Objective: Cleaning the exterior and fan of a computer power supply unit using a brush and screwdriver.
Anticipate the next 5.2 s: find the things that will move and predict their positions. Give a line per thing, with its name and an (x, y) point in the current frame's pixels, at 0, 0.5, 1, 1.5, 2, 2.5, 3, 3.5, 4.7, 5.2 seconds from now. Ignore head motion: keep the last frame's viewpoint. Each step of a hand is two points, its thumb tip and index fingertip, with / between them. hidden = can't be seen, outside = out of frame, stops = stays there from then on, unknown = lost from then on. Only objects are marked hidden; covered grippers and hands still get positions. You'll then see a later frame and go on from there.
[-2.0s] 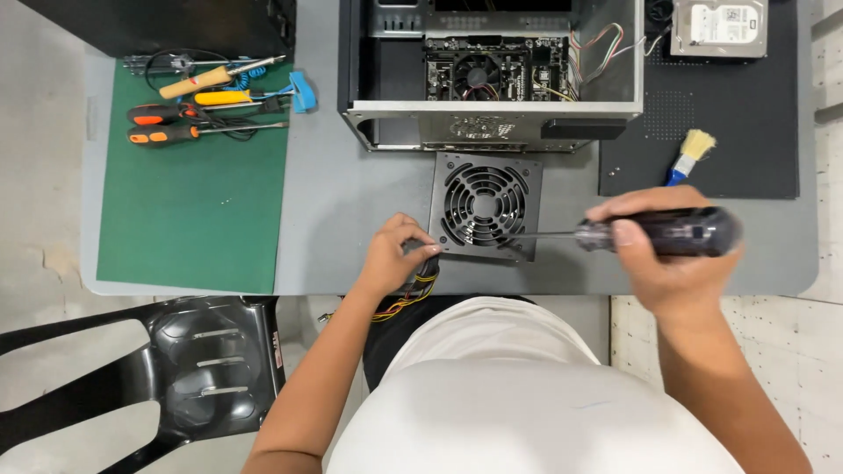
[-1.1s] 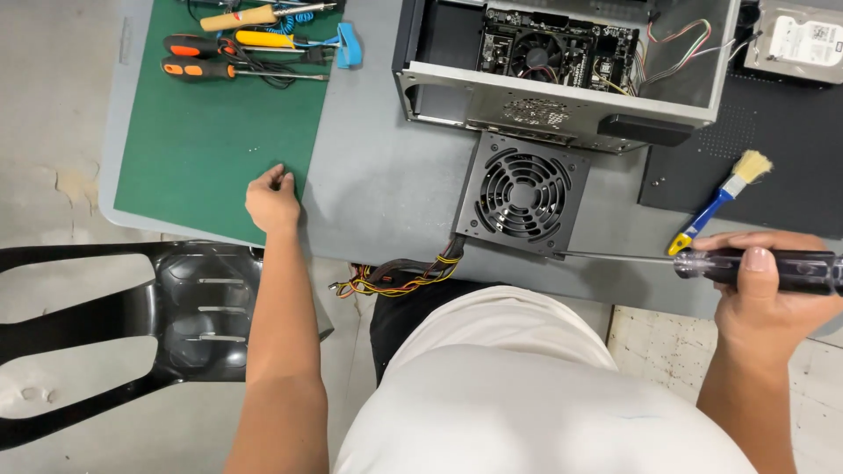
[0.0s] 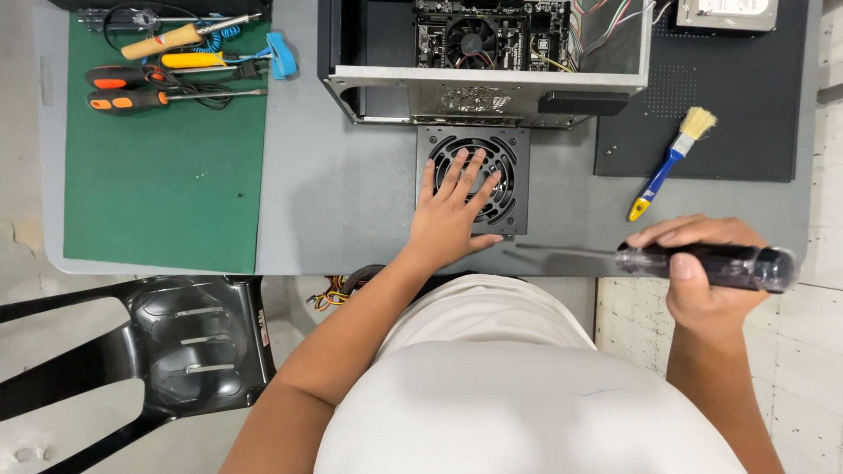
screwdriver with clear dark handle: (665, 261) (661, 246) (616, 270) (600, 235) (588, 245) (588, 248) (578, 243) (591, 239) (577, 245) (580, 245)
left hand: (501, 240)/(499, 173) (500, 239)/(496, 173) (500, 241)/(496, 173) (552, 243)/(561, 238) (496, 177)/(523, 121) (504, 199)/(515, 126) (504, 241)/(520, 198) (520, 237)/(529, 201) (555, 247)/(564, 243) (560, 251)/(570, 242)
right hand: (672, 251)/(656, 243) (674, 235)/(664, 227) (591, 284)/(588, 269) (601, 237)/(651, 214) (602, 259)/(607, 227) (570, 257)/(604, 229) (570, 265)/(612, 249) (585, 272)/(623, 211) (609, 280)/(621, 261) (629, 304)/(614, 271)

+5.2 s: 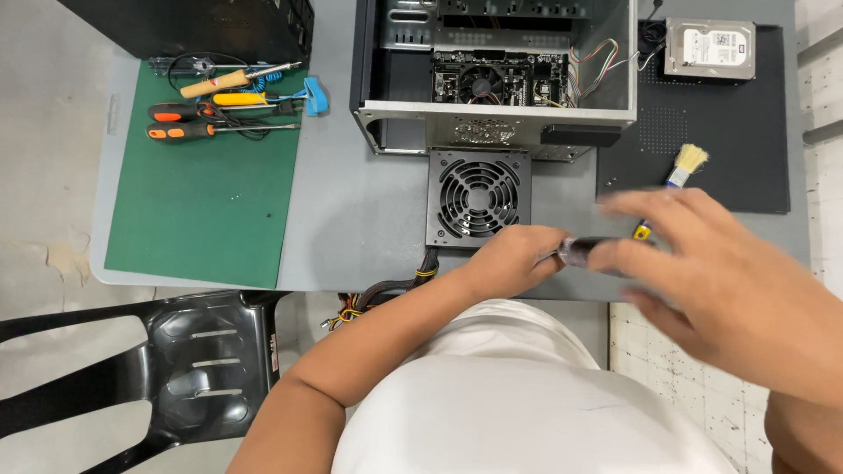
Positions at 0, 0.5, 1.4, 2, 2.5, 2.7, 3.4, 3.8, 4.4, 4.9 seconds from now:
screwdriver with clear dark handle: (580, 250) (578, 249) (576, 242) (575, 227) (620, 228) (617, 238) (669, 169) (658, 162) (658, 166) (653, 162)
left hand: (563, 262)/(572, 254) (560, 261)/(565, 259) (554, 253)/(581, 247) (565, 247)/(568, 246) (539, 257)/(547, 243) (529, 256)/(529, 248) (280, 225)/(280, 230) (264, 229)/(256, 224) (363, 208)/(357, 194) (373, 212)/(370, 197)
right hand: (623, 293)/(607, 261) (602, 314)/(576, 249) (621, 328)/(558, 259) (589, 292)/(585, 181) (602, 235)/(591, 216) (605, 233)/(600, 227) (734, 163)/(710, 153) (712, 144)/(692, 151) (702, 149)/(688, 152) (687, 142)/(679, 150)

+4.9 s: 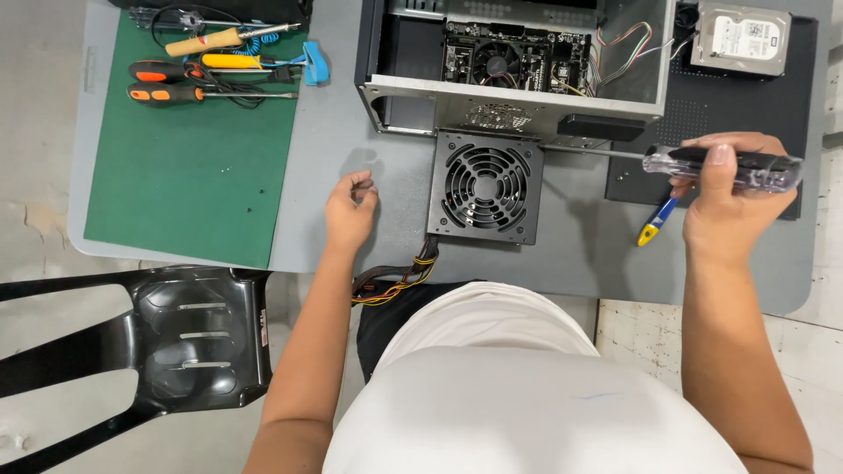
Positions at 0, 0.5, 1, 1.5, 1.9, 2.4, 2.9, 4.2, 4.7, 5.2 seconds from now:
screwdriver with clear dark handle: (678, 161) (638, 146) (637, 119) (629, 110) (619, 106) (608, 100) (611, 99) (602, 105) (609, 94) (602, 101)
left hand: (371, 191)/(369, 176) (471, 139)/(478, 112) (607, 145)/(659, 104) (608, 142)/(631, 103) (610, 127)/(629, 105) (604, 131)/(621, 87) (618, 126)/(628, 83) (616, 130)/(619, 95) (619, 123)/(617, 93) (611, 131)/(610, 99)
right hand: (721, 143)/(708, 150) (628, 174)/(639, 138) (641, 124)/(675, 97) (615, 127)/(660, 58) (638, 110)/(649, 88) (613, 124)/(634, 57) (619, 79)/(671, 38) (625, 80)/(683, 44) (640, 100)/(629, 58) (611, 64)/(702, 56)

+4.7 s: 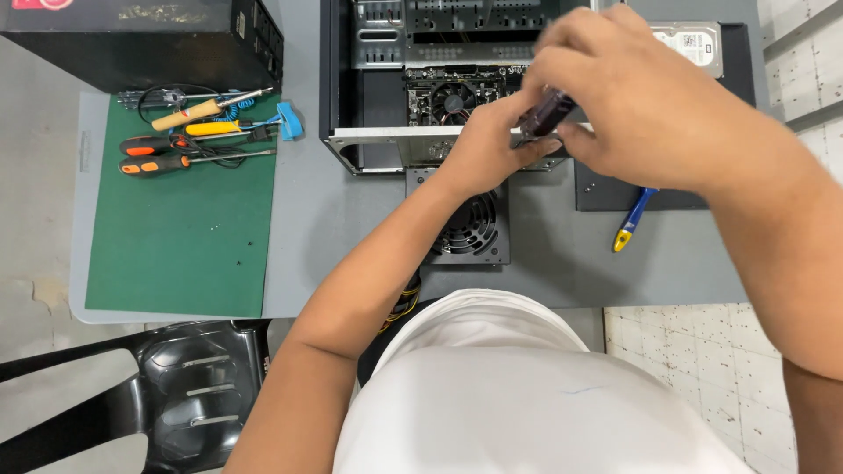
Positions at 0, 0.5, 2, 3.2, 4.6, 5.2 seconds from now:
screwdriver with clear dark handle: (540, 120) (540, 126) (534, 124) (643, 183) (550, 204) (509, 194)
left hand: (558, 143)/(551, 117) (555, 150)/(548, 123) (558, 141)/(550, 119) (502, 174)/(501, 172) (228, 277)/(220, 259) (336, 257)/(346, 243)
right hand: (563, 124)/(544, 90) (538, 93)/(613, 79) (538, 114)/(575, 72) (675, 167)/(672, 165) (611, 201)/(595, 194) (540, 190)/(538, 184)

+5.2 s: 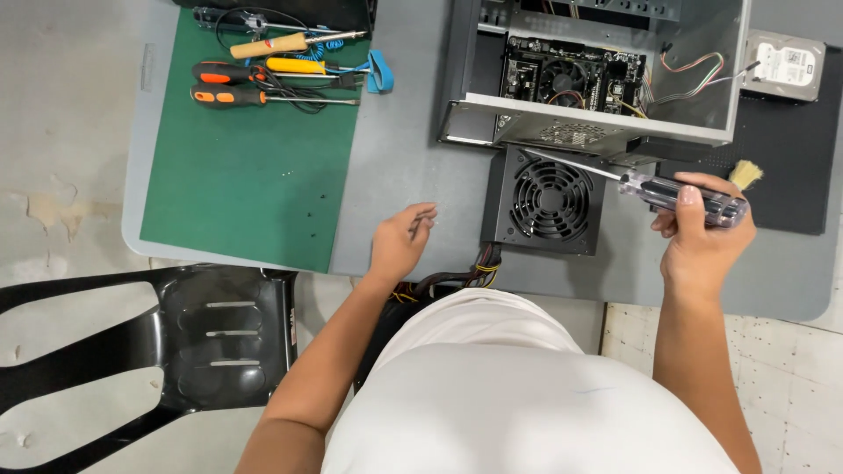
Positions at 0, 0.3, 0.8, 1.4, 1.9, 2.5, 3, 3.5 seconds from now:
screwdriver with clear dark handle: (645, 186) (637, 184) (630, 140) (594, 119) (581, 108) (593, 99) (581, 105) (589, 103)
left hand: (425, 221)/(434, 208) (423, 225)/(430, 211) (428, 234)/(436, 221) (460, 258)/(506, 234) (538, 180)/(535, 110) (599, 119)/(581, 114) (591, 122)/(592, 105) (596, 120)/(586, 110)
right hand: (689, 187)/(680, 180) (661, 188)/(663, 177) (635, 146)/(639, 127) (621, 134)/(611, 103) (579, 118)/(597, 93) (598, 125)/(623, 31) (578, 87)/(641, 36) (629, 92)/(609, 81)

